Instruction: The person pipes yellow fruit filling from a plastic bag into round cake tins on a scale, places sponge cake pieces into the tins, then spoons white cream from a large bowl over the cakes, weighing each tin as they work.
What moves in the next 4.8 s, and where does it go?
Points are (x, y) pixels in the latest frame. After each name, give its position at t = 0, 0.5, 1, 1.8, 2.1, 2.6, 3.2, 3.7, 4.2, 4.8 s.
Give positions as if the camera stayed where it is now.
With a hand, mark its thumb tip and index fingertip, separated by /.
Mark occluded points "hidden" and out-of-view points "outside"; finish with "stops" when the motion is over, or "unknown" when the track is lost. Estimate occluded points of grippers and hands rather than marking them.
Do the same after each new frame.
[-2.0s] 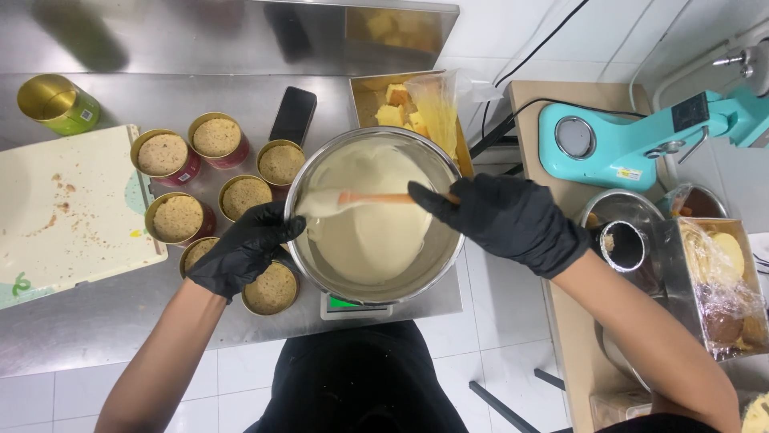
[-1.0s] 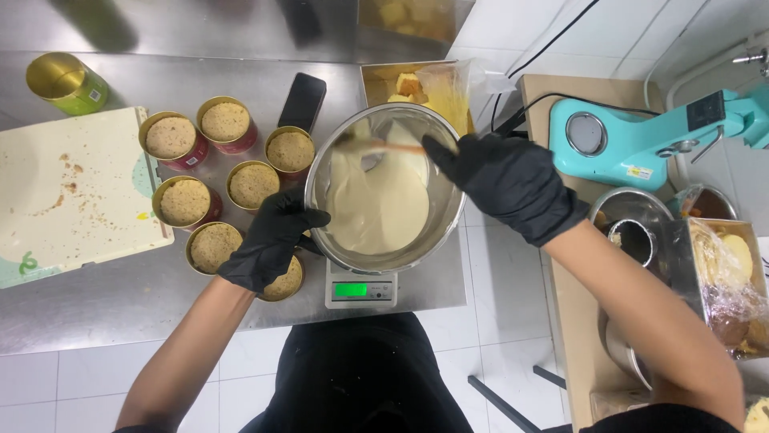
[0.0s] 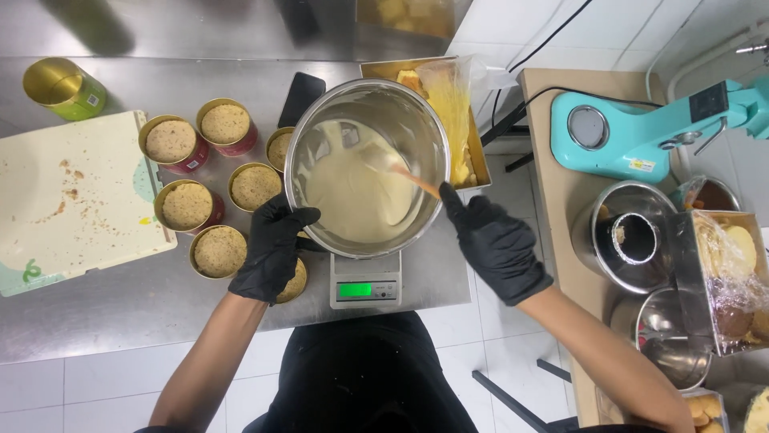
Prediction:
large steel bowl of white cream: (367, 168) (359, 167) (340, 159) (329, 147) (351, 163) (356, 173) (358, 166) (356, 163) (350, 159) (349, 161)
spatula with orange handle: (418, 182) (406, 213) (392, 206) (390, 209) (398, 220) (443, 186) (434, 240) (425, 230) (427, 214) (435, 224)
left hand: (314, 213)/(316, 199) (309, 214)/(308, 198) (294, 212)/(294, 198) (281, 209)/(278, 196) (306, 219)/(297, 192) (307, 223)/(306, 203) (311, 219)/(308, 201) (311, 218)/(307, 200) (305, 216)/(298, 196) (306, 218)/(299, 200)
right hand: (468, 218)/(445, 182) (435, 259)/(424, 219) (428, 247)/(426, 215) (401, 285)/(424, 254) (417, 284)/(428, 236) (495, 243)/(476, 202) (476, 281)/(464, 253) (459, 269)/(448, 244) (467, 256)/(456, 230) (480, 264)/(469, 238)

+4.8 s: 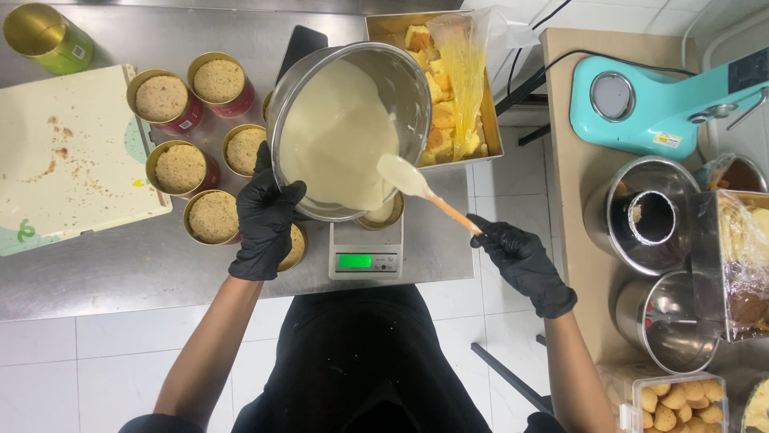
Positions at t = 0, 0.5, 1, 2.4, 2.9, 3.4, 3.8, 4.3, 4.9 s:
large steel bowl of white cream: (348, 131) (350, 128) (338, 124) (338, 118) (318, 105) (346, 118) (346, 120) (364, 128) (343, 116)
spatula with orange handle: (437, 202) (424, 207) (437, 211) (411, 226) (408, 223) (410, 206) (448, 221) (440, 207) (448, 215)
left hand: (301, 191)/(294, 171) (304, 188)/(299, 171) (290, 182)/(280, 153) (291, 177)/(281, 156) (274, 166)/(263, 136) (298, 176)/(285, 144) (299, 180)/(283, 142) (316, 184)/(307, 158) (296, 170)/(293, 147)
right hand: (483, 246)/(472, 218) (465, 248)/(452, 222) (476, 252)/(468, 228) (447, 266)/(443, 252) (453, 262)/(445, 241) (453, 248)/(444, 227) (490, 269)/(485, 249) (484, 247)/(477, 238) (499, 266)/(491, 259)

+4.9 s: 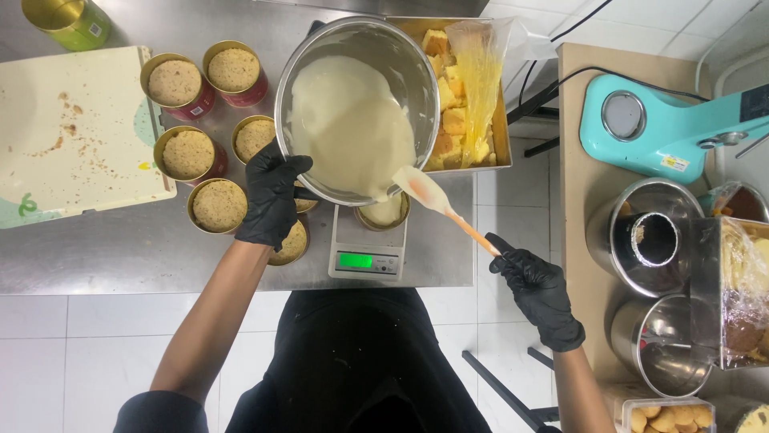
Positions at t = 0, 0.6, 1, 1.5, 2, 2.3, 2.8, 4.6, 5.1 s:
large steel bowl of white cream: (357, 111) (355, 113) (350, 106) (339, 102) (354, 112) (350, 122) (236, 136) hidden hidden
spatula with orange handle: (454, 216) (449, 211) (425, 227) (435, 222) (435, 194) (427, 174) (329, 142) hidden hidden
left hand: (307, 163)/(304, 139) (301, 160)/(301, 143) (301, 156)/(299, 141) (286, 154)/(285, 132) (308, 163)/(303, 136) (299, 176)/(298, 159) (214, 215)/(208, 189) unknown
right hand: (502, 271)/(494, 263) (478, 255)/(474, 248) (459, 268)/(455, 263) (472, 259)/(468, 237) (493, 247)/(478, 219) (506, 189)/(473, 162) (436, 199)/(429, 184) outside (42, 265)/(23, 256)

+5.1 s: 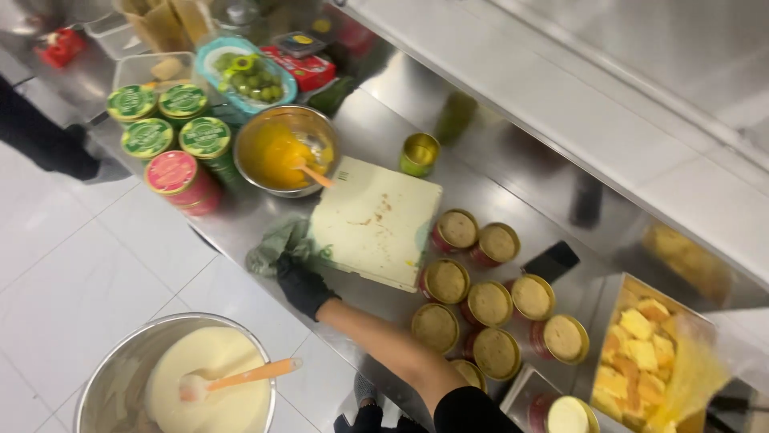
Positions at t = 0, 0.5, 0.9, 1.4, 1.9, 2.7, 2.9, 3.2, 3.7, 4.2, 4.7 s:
large steel bowl of white cream: hidden (233, 318) (313, 276) (338, 300) (352, 300) (405, 313) stops
spatula with orange handle: hidden (281, 335) (350, 300) (371, 306) (382, 297) (440, 301) stops
red round cake tin with gold rim: (567, 416) (567, 416) (567, 416) outside outside (584, 423) (590, 426) (605, 425) outside outside (624, 300)
green cleaning cloth: (278, 247) (355, 316) (405, 334) stops
right hand: (288, 277)/(284, 264) (383, 365)/(382, 338) outside outside outside outside/(551, 419) outside/(548, 423) outside/(569, 430) outside outside/(602, 425) (606, 302)/(597, 298)

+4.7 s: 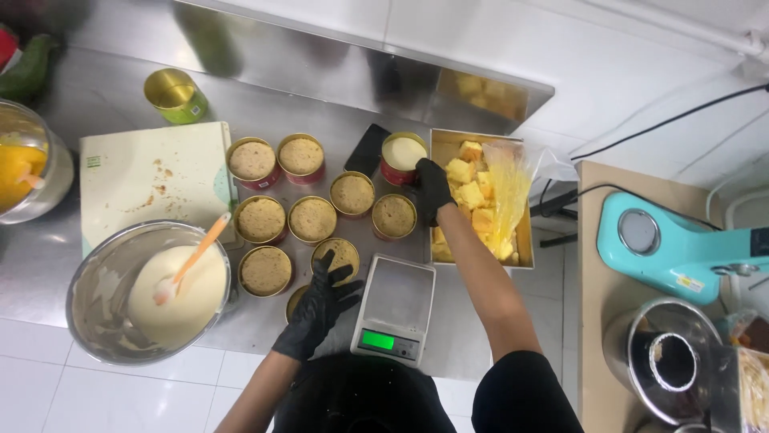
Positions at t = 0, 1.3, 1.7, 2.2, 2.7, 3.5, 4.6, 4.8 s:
large steel bowl of white cream: (149, 292) (149, 292) (150, 292) (184, 266) (323, 247) (397, 236) (404, 225) (401, 224)
spatula with orange handle: (193, 257) (193, 257) (194, 259) (257, 254) (371, 273) (467, 255) (453, 278) (442, 292)
red round cake tin with gold rim: (402, 156) (416, 166) stops
red round cake tin with gold rim: (394, 216) (406, 287) stops
left hand: (315, 264)/(333, 253) (177, 352)/(172, 337) (159, 347)/(152, 313) (145, 367)/(148, 355) (268, 306)/(262, 272) (321, 272)/(312, 206) (327, 264)/(310, 204) (328, 263)/(309, 204)
right hand: (417, 161)/(412, 161) (425, 283)/(420, 276) (441, 329)/(438, 308) (410, 340)/(425, 315) (438, 337)/(441, 311) (508, 310)/(504, 281) (487, 335)/(484, 306) (483, 348)/(476, 323)

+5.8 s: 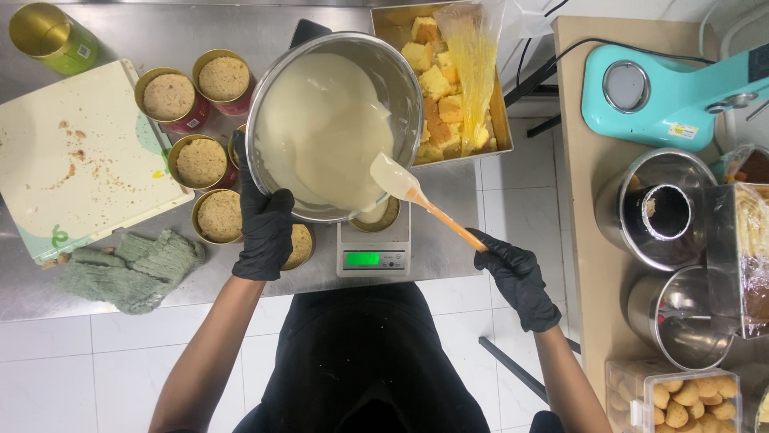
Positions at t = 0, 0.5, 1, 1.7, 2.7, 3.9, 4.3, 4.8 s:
spatula with orange handle: (430, 207) (421, 208) (434, 220) (434, 199) (438, 219) (422, 205) (420, 224) (441, 213)
right hand: (480, 258)/(475, 234) (467, 254)/(460, 228) (486, 267)/(481, 243) (480, 248)/(478, 222) (488, 270)/(484, 247) (472, 250)/(465, 222) (471, 268)/(465, 242) (494, 257)/(489, 239)

